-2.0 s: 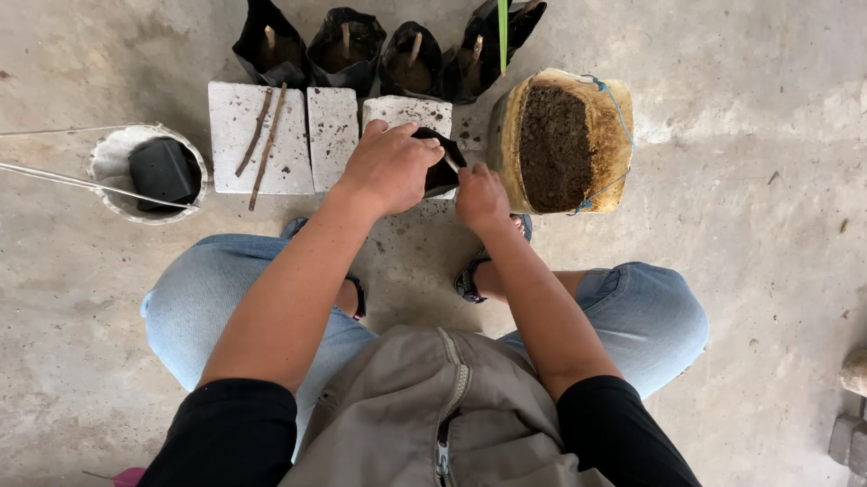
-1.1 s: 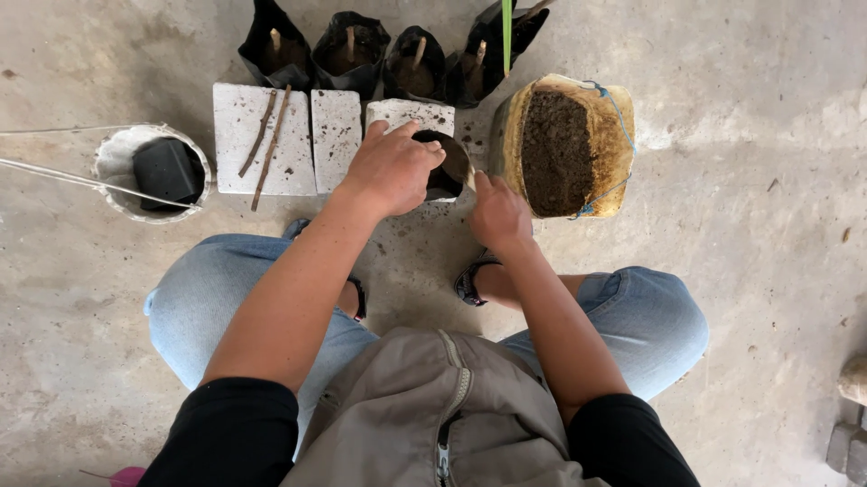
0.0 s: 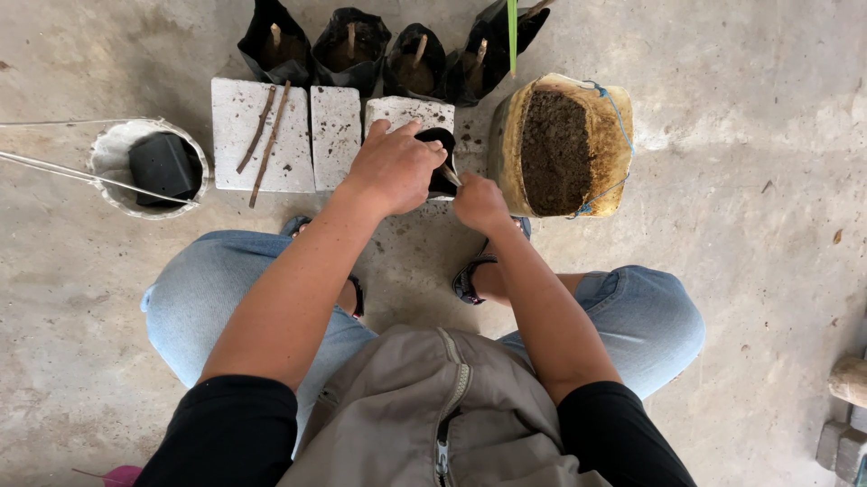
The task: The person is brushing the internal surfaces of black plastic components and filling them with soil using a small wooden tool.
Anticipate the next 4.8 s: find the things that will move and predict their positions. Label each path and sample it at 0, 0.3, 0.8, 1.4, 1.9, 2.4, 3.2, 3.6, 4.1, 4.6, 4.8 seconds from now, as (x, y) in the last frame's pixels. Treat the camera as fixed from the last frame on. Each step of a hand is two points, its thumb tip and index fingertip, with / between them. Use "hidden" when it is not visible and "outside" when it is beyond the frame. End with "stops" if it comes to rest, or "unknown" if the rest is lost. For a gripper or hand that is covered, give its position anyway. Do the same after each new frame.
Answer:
small pale scoop: (451, 174) (443, 177) (452, 165) (447, 166) (466, 178) (458, 171) (453, 150) (454, 160) (455, 171) (443, 186) (444, 183)
right hand: (462, 190)/(460, 186) (455, 196)/(450, 188) (466, 183)/(466, 169) (460, 178)/(460, 166) (486, 195)/(489, 187) (489, 183)/(486, 187) (462, 163)/(469, 174) (462, 151)/(471, 162) (478, 171)/(480, 178) (459, 191)/(457, 199) (464, 191)/(462, 199)

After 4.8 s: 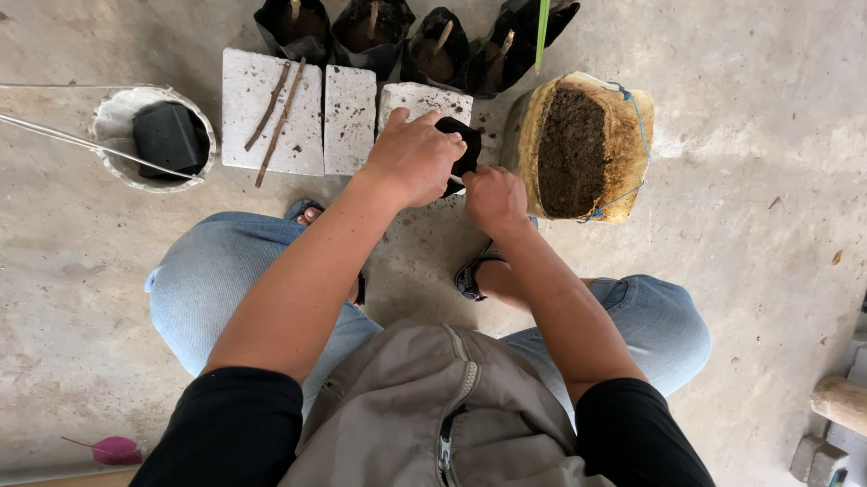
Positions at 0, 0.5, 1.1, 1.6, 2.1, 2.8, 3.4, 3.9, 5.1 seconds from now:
small pale scoop: (457, 179) (442, 179) (445, 172) (471, 191) (598, 171) (569, 163) (552, 153) (546, 150) (578, 145)
left hand: (442, 178)/(460, 151) (436, 164)/(460, 148) (430, 162)/(459, 147) (429, 159)/(458, 149) (430, 152)/(457, 149) (432, 160)/(460, 154) (432, 157)/(459, 150) stops
right hand: (477, 189)/(474, 197) (456, 195)/(453, 200) (446, 188)/(446, 188) (495, 230)/(487, 217) (609, 200)/(613, 192) (575, 186)/(578, 186) (554, 172)/(554, 171) (551, 168)/(545, 166) (580, 176)/(577, 174)

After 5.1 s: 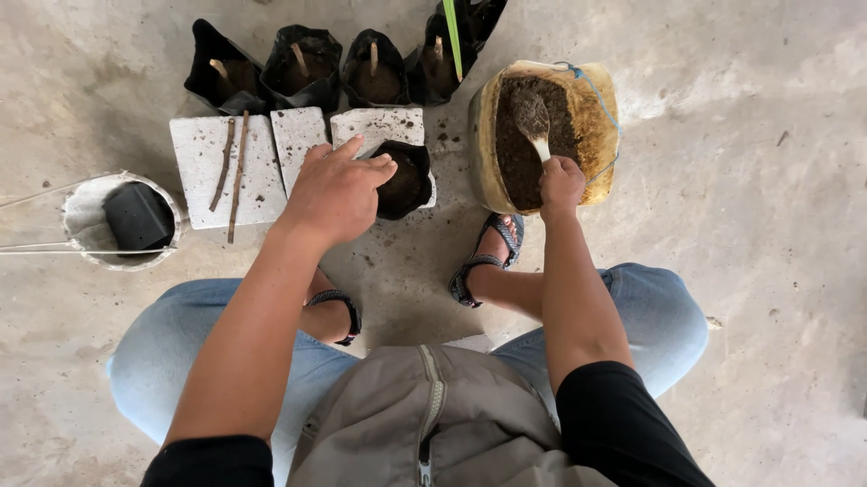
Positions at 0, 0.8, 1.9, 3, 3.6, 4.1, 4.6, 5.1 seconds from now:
small pale scoop: (536, 131) (442, 187) (428, 183) (538, 152) (536, 134) (539, 134) (537, 143) (460, 188)
right hand: (545, 163)/(543, 161) (473, 216)/(470, 211) (454, 217)/(448, 206) (543, 169)/(545, 171) (540, 150)/(537, 149) (541, 162)/(541, 159) (545, 178)/(545, 171) (486, 220)/(483, 213)

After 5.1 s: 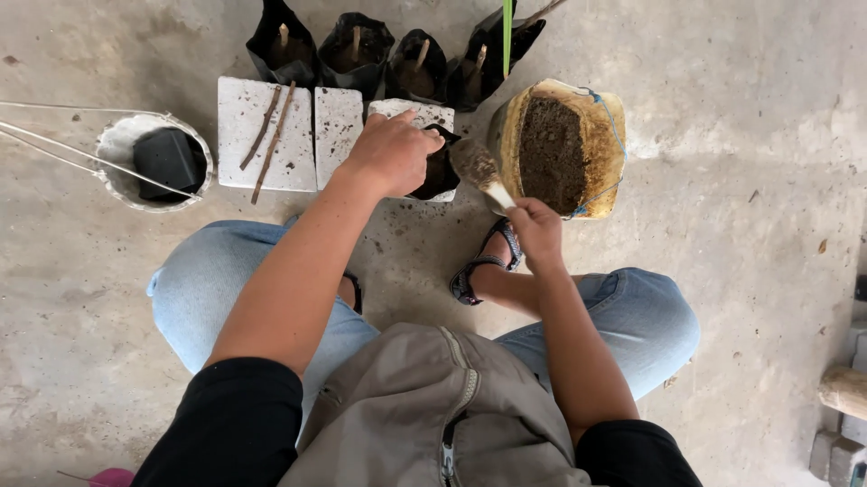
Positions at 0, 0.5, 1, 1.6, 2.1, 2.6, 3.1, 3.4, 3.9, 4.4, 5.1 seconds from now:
small pale scoop: (488, 179) (459, 175) (452, 176) (449, 174) (451, 172) (452, 172) (457, 157) (449, 162) (451, 153) (455, 159) (461, 169)
right hand: (508, 210)/(506, 204) (470, 199)/(471, 195) (469, 202)/(466, 191) (468, 201)/(463, 191) (470, 197)/(467, 187) (477, 191)/(469, 183) (481, 182)/(475, 173) (469, 185)/(465, 183) (472, 180)/(465, 176) (478, 183)/(471, 174) (479, 190)/(476, 182)

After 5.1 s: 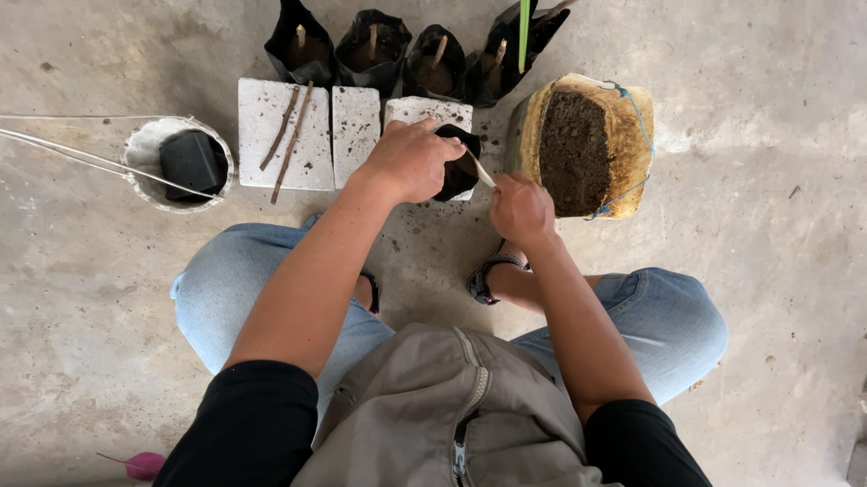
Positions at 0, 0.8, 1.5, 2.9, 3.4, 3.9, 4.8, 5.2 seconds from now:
small pale scoop: (478, 169) (472, 176) (480, 175) (443, 193) (449, 191) (473, 191) (545, 179) (528, 162)
left hand: (437, 158)/(464, 150) (436, 161)/(464, 152) (437, 161)/(464, 152) (436, 161)/(467, 151) (437, 161)/(464, 151) (432, 156)/(462, 150) (409, 197)/(410, 165) (430, 249)/(426, 212)
right hand: (497, 191)/(493, 182) (481, 199)/(484, 200) (492, 201)/(494, 196) (448, 215)/(441, 199) (466, 212)/(463, 207) (507, 218)/(499, 208) (562, 211)/(565, 193) (544, 190)/(543, 169)

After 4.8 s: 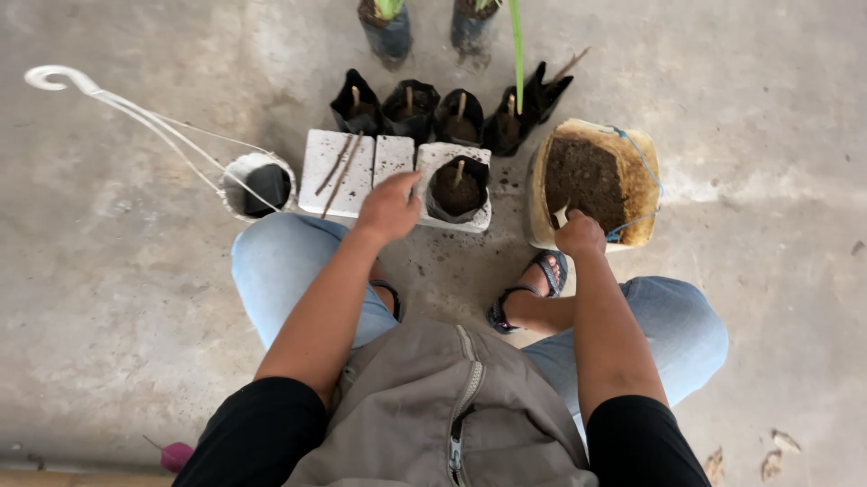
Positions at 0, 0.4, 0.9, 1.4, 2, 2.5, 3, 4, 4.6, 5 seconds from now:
small pale scoop: (561, 215) (541, 195) (565, 225) stops
left hand: (417, 197)/(421, 175) (430, 237)/(430, 210) (431, 222)/(435, 193) (399, 219)/(404, 191) (432, 178)/(418, 165) (435, 189)/(427, 168) (440, 200)/(440, 179) (439, 193)/(444, 169) (441, 179)/(450, 158) (440, 181)/(451, 155)
right hand: (564, 229)/(569, 216) (542, 205)/(544, 190) (564, 219)/(564, 207) (536, 229)/(531, 218) (485, 198)/(488, 179) (475, 192)/(476, 175) (481, 194)/(480, 177) (482, 191)/(473, 176) (489, 192)/(476, 177) (490, 188)/(480, 174)

